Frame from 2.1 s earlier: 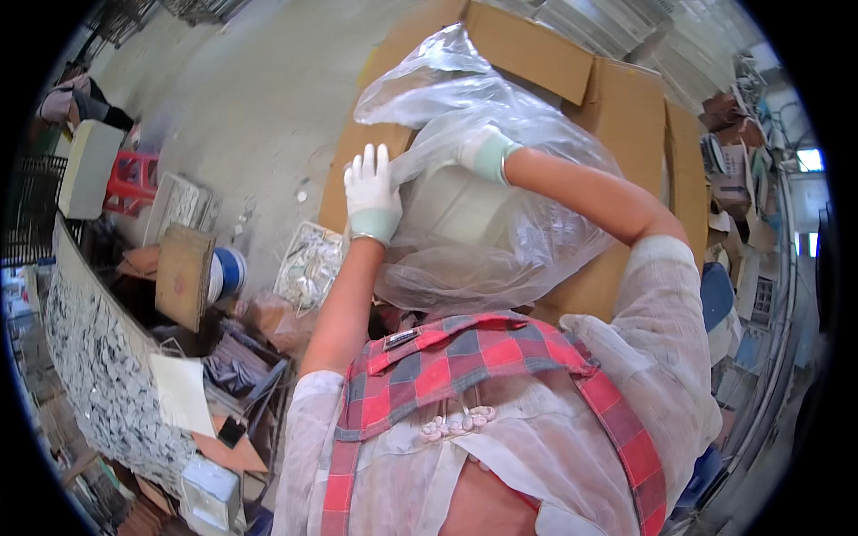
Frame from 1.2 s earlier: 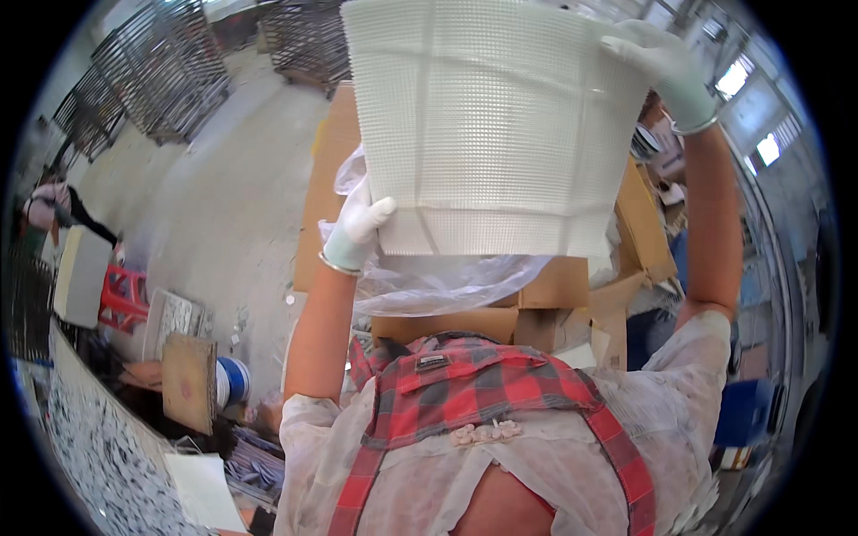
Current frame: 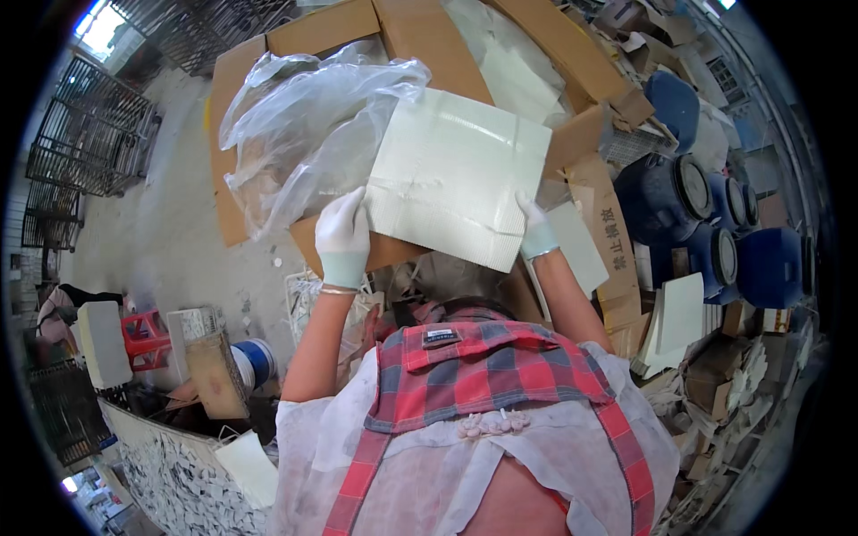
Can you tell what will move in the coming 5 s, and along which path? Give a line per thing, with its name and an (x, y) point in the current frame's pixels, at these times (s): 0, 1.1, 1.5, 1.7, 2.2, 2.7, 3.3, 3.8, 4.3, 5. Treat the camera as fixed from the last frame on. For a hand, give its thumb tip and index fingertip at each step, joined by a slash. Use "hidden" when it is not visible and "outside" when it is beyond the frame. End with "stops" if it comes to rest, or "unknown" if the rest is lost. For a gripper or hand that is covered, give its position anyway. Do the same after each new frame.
stack of white mesh sheets: (456, 177) (454, 175) (453, 178) (454, 177) (455, 176) (457, 176) (444, 189) stops
translucent plastic tie string: (422, 190) (411, 189) (416, 207) (422, 201) (398, 188) (395, 180) (364, 206) (382, 225) (399, 220) (407, 218)
left hand: (360, 209)/(361, 193) (368, 198)/(355, 177) (418, 247)/(417, 241) (429, 269)/(427, 262) (355, 205)/(350, 203) (357, 167)/(364, 175) (314, 190)/(324, 208) (370, 208)/(378, 221) (393, 212)/(400, 216) (407, 208)/(390, 220)

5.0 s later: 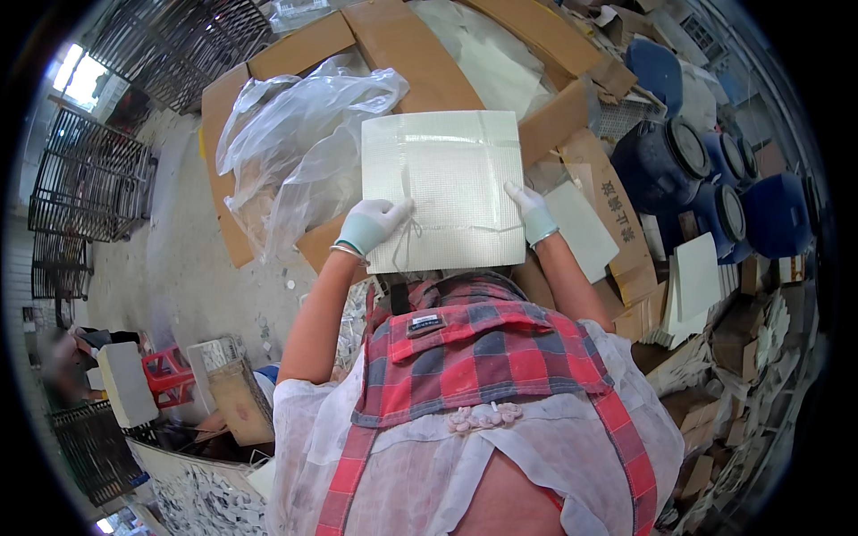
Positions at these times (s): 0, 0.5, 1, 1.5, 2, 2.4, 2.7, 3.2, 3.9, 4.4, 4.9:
stack of white mesh sheets: (444, 189) (439, 190) (441, 192) (439, 189) (434, 195) (466, 193) (532, 159) (600, 251) (621, 288) (624, 312) (625, 333)
translucent plastic tie string: (408, 218) (368, 219) (351, 221) (419, 210) (409, 203) (459, 196) (547, 193) (725, 241) (674, 331) (638, 358) (644, 373)
left hand: (406, 208)/(392, 223) (348, 207)/(340, 220) (220, 224)/(237, 226) (407, 225)/(396, 230) (312, 338)/(313, 336) (387, 211)/(397, 187) (489, 188)/(489, 162) (563, 247)/(567, 227) (604, 283)/(604, 261) (604, 302)/(607, 278) (599, 332)/(613, 311)
right hand: (508, 184)/(500, 185) (504, 186)/(495, 186) (506, 186)/(497, 188) (504, 185)/(495, 186) (496, 182)/(488, 186) (557, 194)/(545, 182) (581, 174)/(623, 149) (783, 249)/(782, 236) (664, 306)/(673, 310) (665, 341)/(659, 345) (652, 359)/(654, 354)

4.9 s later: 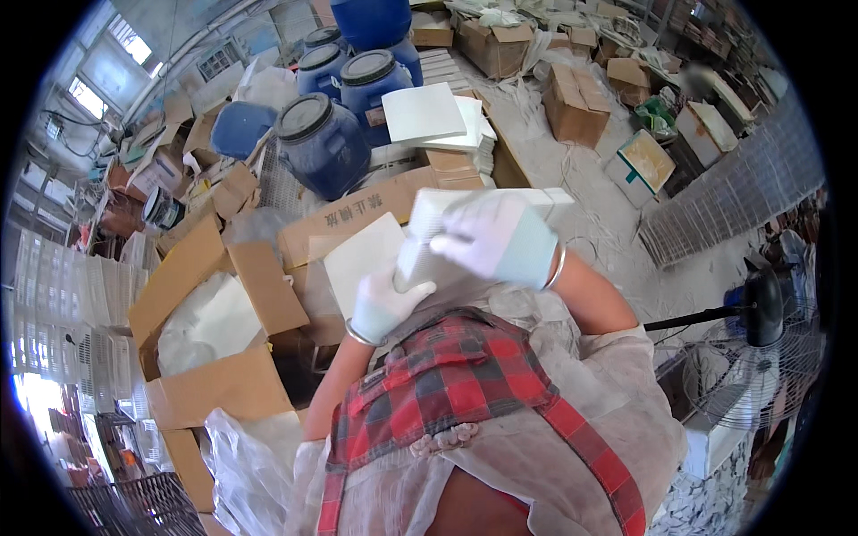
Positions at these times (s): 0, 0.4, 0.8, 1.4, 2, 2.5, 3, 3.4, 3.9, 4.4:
stack of white mesh sheets: (440, 255) (484, 263) (503, 294) (525, 316) (414, 156) (451, 195) (322, 120) (380, 165) (443, 221) (428, 94)
translucent plastic tie string: (486, 225) (498, 219) (513, 236) (526, 250) (492, 230) (561, 186) (591, 365) hidden hidden hidden
left hand: (433, 289)/(418, 266) (460, 294)/(448, 276) (473, 319)/(460, 302) (499, 325)/(491, 310) (293, 215)/(277, 175) (342, 224)/(328, 188) (230, 185)/(242, 173) (316, 191)/(319, 193) (397, 247)/(401, 246) (402, 291)/(404, 284)
right hand: (451, 245)/(452, 234) (497, 218)/(502, 234) (506, 277)/(503, 270) (625, 176)/(625, 183) (625, 270)/(624, 264) (636, 162)/(618, 176) (560, 348)/(565, 350) (619, 353)/(628, 351) (490, 253)/(481, 249) (442, 145)/(441, 144)

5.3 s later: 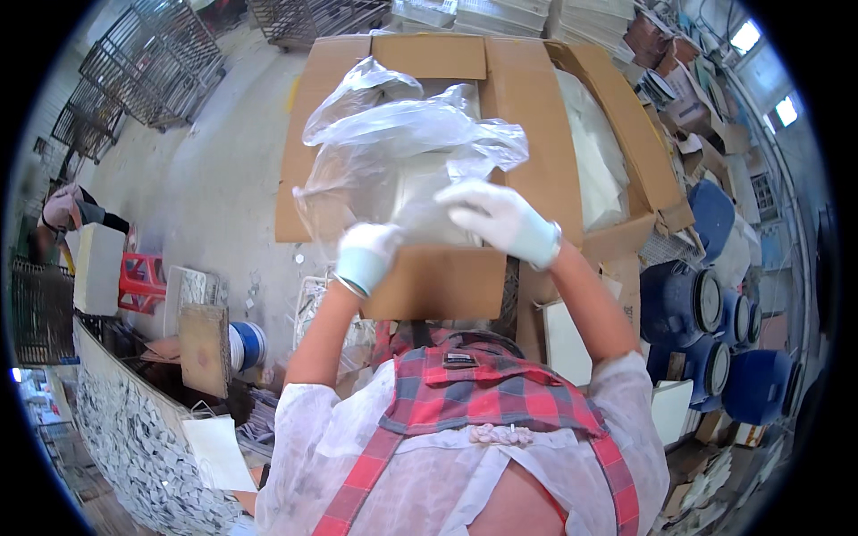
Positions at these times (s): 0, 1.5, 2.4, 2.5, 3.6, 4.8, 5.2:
stack of white mesh sheets: hidden (444, 215) (553, 229) (558, 237) (503, 254) (529, 236) (529, 235)
clear plastic bag: (395, 161) (410, 181) (413, 152) stops
translucent plastic tie string: hidden hidden (542, 254) (545, 261) (516, 288) (568, 315) (573, 310)
left hand: (398, 240)/(397, 241) (400, 251)/(384, 251) (491, 169)/(488, 158) (500, 175)/(496, 166) (491, 173)/(468, 190) (533, 228)/(541, 194) (532, 228)/(541, 193)
right hand: (460, 216)/(448, 202) (409, 244)/(412, 240) (647, 212)/(631, 197) (650, 227)/(635, 211) (573, 292)/(551, 278) (583, 343)/(569, 357) (584, 340)/(566, 342)

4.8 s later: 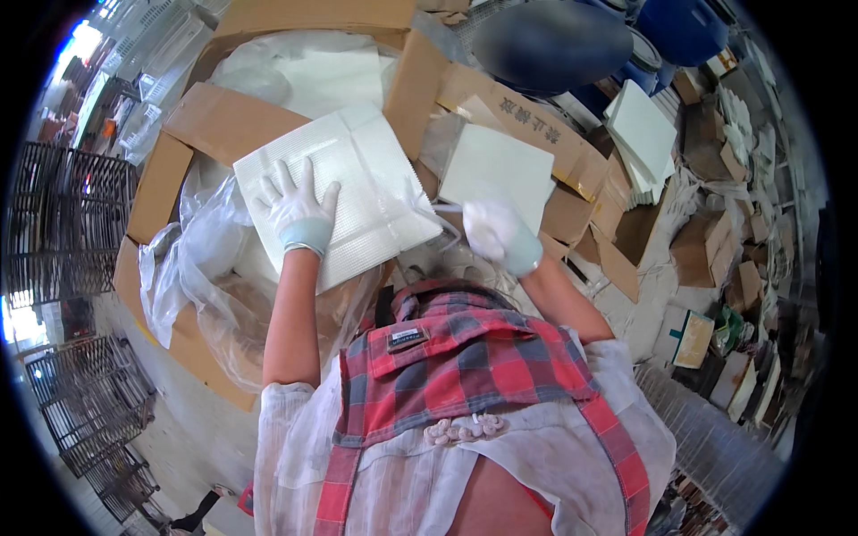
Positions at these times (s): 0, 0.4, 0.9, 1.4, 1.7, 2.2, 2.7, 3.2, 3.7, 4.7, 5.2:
stack of white mesh sheets: (339, 194) (339, 194) (334, 194) (339, 189) (340, 192) (336, 194) (410, 96) (604, 233) (655, 332) (702, 332) (717, 210)
translucent plastic tie string: (429, 209) (428, 199) (425, 196) (463, 294) (425, 280) (334, 250) (496, 219) (566, 329) (659, 336) hidden hidden
left hand: (333, 187)/(304, 161) (333, 187)/(304, 161) (335, 185)/(305, 159) (333, 182)/(302, 160) (310, 196)/(275, 175) (286, 220)/(296, 210) (313, 121)/(327, 111) (586, 217)/(583, 190) (652, 327)/(657, 306) (708, 319)/(711, 310) (720, 203)/(717, 188)
right hand: (471, 207)/(476, 232) (468, 206)/(460, 224) (420, 221)/(418, 231) (608, 301)/(610, 314) (558, 266)/(562, 265) (341, 292)/(342, 272) (519, 301)/(520, 295) (577, 425)/(576, 431) (657, 332)/(658, 334) (629, 482)/(632, 477) (629, 479)/(625, 479)

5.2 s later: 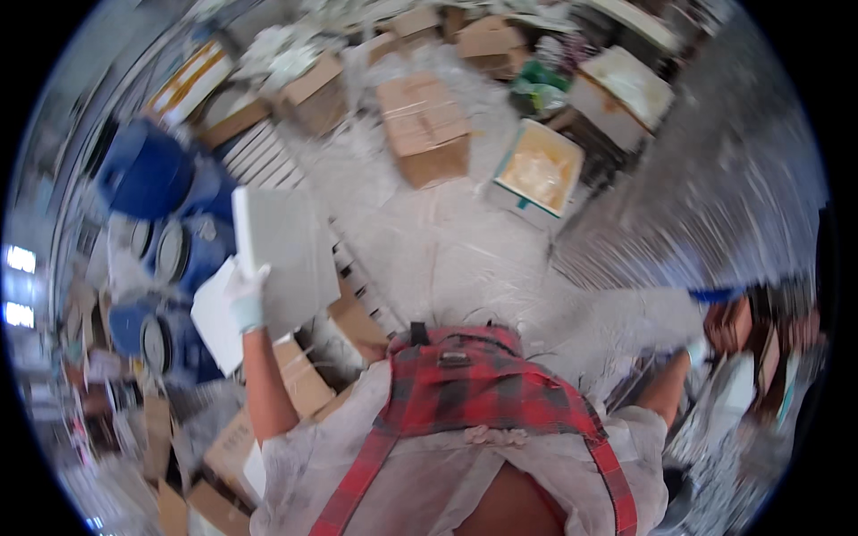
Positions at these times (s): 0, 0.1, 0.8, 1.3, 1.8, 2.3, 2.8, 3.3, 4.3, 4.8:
stack of white mesh sheets: (286, 257) (283, 250) (313, 150) (290, 151) (262, 204) (295, 170) (243, 186) (208, 241) (218, 242) (219, 245)
translucent plastic tie string: hidden hidden (355, 151) (395, 181) hidden hidden hidden hidden hidden hidden
left hand: (268, 265)/(256, 259) (267, 259)/(255, 257) (310, 169)/(296, 171) (270, 174)/(261, 178) (252, 214)/(250, 226) (290, 175)/(287, 187) (223, 218)/(235, 225) (190, 283)/(205, 294) (180, 275)/(177, 288) (183, 276)/(178, 287)
right hand: (681, 336)/(679, 338) (671, 337)/(670, 339) (345, 127)/(351, 123) (420, 105)/(425, 105) (537, 129)/(541, 130) (357, 98)/(359, 98) (236, 142)/(243, 162) (201, 202)/(207, 222) (242, 192)/(244, 202) (242, 199)/(245, 209)

